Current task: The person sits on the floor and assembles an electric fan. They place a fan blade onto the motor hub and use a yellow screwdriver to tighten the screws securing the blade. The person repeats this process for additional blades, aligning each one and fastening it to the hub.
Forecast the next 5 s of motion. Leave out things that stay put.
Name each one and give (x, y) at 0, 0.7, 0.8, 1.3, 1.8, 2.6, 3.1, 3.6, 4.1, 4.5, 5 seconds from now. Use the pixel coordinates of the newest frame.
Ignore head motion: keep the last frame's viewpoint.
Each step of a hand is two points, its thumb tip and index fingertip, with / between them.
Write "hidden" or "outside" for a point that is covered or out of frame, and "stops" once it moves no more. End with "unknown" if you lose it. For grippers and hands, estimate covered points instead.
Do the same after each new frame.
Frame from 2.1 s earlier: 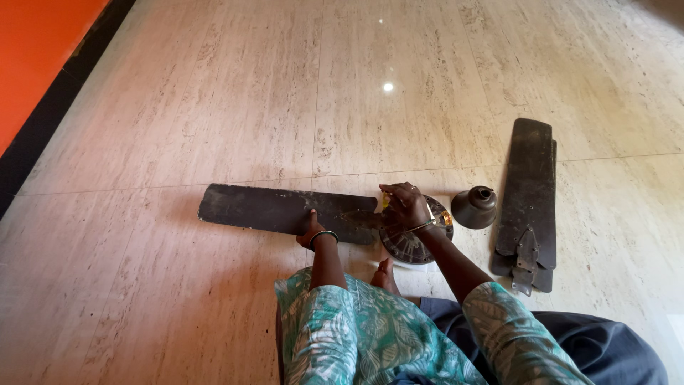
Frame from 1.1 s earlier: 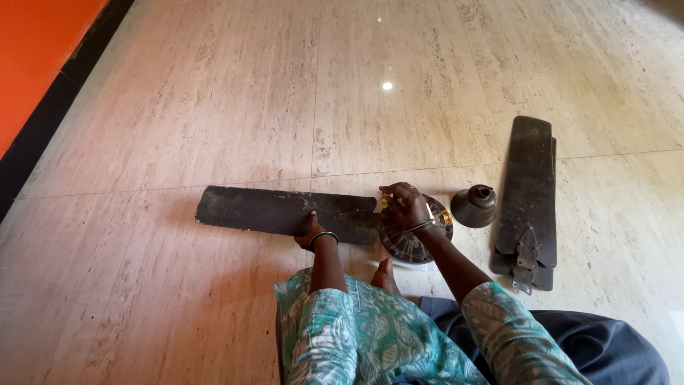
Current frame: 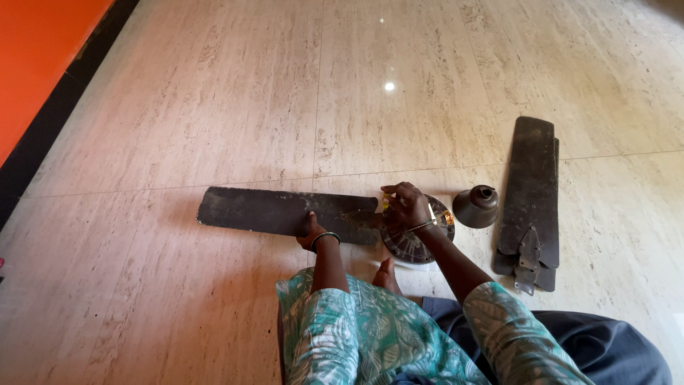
dark brown fan blade: (287, 214) (289, 217) (289, 217) (289, 218) (289, 219) (292, 222) (303, 235) (304, 238) (289, 218) stops
left hand: (311, 212)/(301, 227) (313, 214)/(303, 233) (315, 214)/(304, 233) (315, 216)/(303, 236) (314, 216)/(303, 239) (315, 219)/(304, 243) (328, 217)/(296, 246) (338, 259)/(372, 211) (345, 224)/(371, 209) (339, 228)/(370, 210) (336, 232)/(369, 209)

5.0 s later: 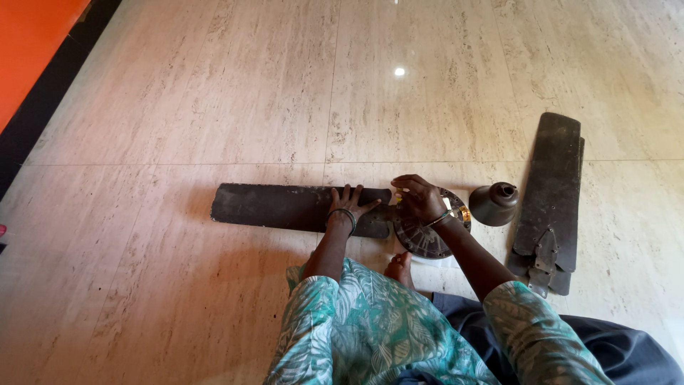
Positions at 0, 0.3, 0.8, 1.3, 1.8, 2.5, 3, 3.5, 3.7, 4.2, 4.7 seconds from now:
yellow screwdriver: (398, 197) (400, 197) (396, 200) (396, 197) (398, 197) (399, 196) (395, 198) (402, 193) (405, 192) (419, 171) (411, 182)
left hand: (344, 220)/(379, 199) (344, 220)/(380, 199) (347, 220)/(381, 199) (349, 228)/(380, 200) (347, 235)/(380, 201) (348, 237)/(380, 200) (349, 230)/(380, 200) (348, 232)/(379, 198) (348, 232)/(379, 198) stops
right hand: (399, 195)/(395, 184) (402, 193)/(398, 181) (396, 195)/(388, 187) (397, 190)/(394, 181) (397, 190)/(395, 182) (398, 189)/(393, 180) (393, 188)/(389, 181) (401, 184)/(407, 177) (404, 183)/(407, 175) (424, 166)/(430, 151) (415, 178)/(417, 167)

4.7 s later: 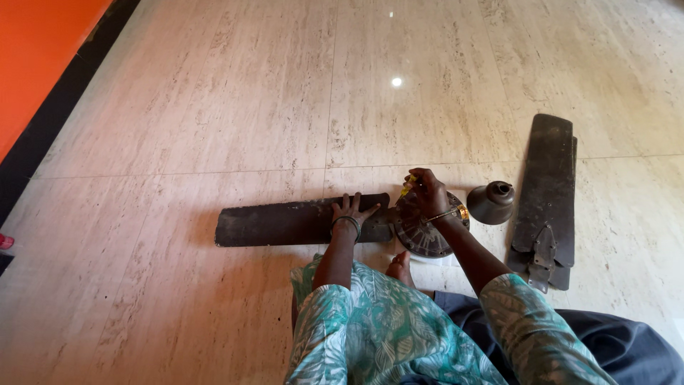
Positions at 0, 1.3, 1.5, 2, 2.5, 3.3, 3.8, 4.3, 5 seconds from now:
yellow screwdriver: (407, 188) (400, 200) (401, 199) (398, 198) (398, 198) stops
right hand: (411, 184)/(413, 173) (402, 197)/(405, 188) (402, 197)/(406, 190) (395, 198)/(402, 186) (401, 197)/(396, 184) (393, 200)/(387, 188) (386, 214)/(393, 202) (398, 198)/(393, 190) (397, 202)/(392, 197)

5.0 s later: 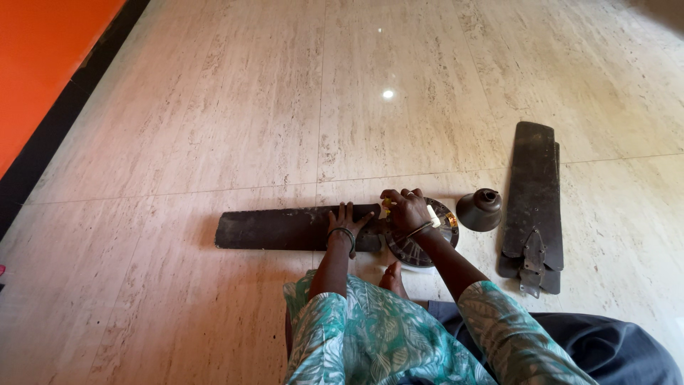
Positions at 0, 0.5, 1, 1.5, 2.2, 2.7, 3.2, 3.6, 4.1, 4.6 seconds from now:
yellow screwdriver: (385, 206) (388, 204) (385, 207) (384, 204) (385, 206) (488, 249) (465, 257) (504, 241) (498, 227) (456, 262)
left hand: (350, 256)/(371, 212) (371, 252)/(374, 215) (382, 235)/(381, 221) (383, 243)/(385, 215) (381, 253)/(388, 217) (365, 234)/(371, 215) (370, 242)/(367, 219) (385, 254)/(378, 222) (392, 254)/(383, 231) (423, 290)/(418, 270)
right hand: (389, 210)/(384, 205) (390, 203)/(385, 195) (387, 205)/(383, 200) (386, 204)/(382, 197) (386, 205)/(382, 200) (478, 252)/(487, 244) (459, 265)/(463, 253) (486, 245)/(495, 234) (498, 231)/(499, 224) (465, 264)/(453, 256)

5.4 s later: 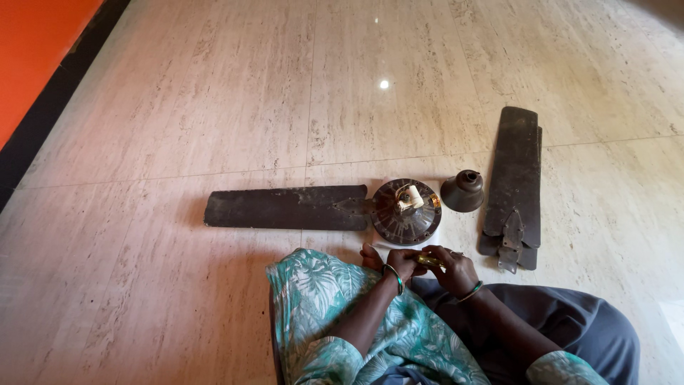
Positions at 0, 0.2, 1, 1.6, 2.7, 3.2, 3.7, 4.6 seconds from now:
yellow screwdriver: (426, 260) (432, 265) (462, 250) stops
left hand: (424, 257)/(428, 253) (428, 268)/(431, 262) (368, 208)/(368, 203) (373, 218)/(372, 214) (375, 218)/(375, 214) (378, 218)/(374, 215) (372, 220)/(375, 214) (371, 221)/(376, 215)
right hand: (427, 262)/(427, 250) (430, 269)/(429, 253) (458, 256)/(463, 252) (455, 255)/(461, 250) (452, 257)/(455, 253) stops

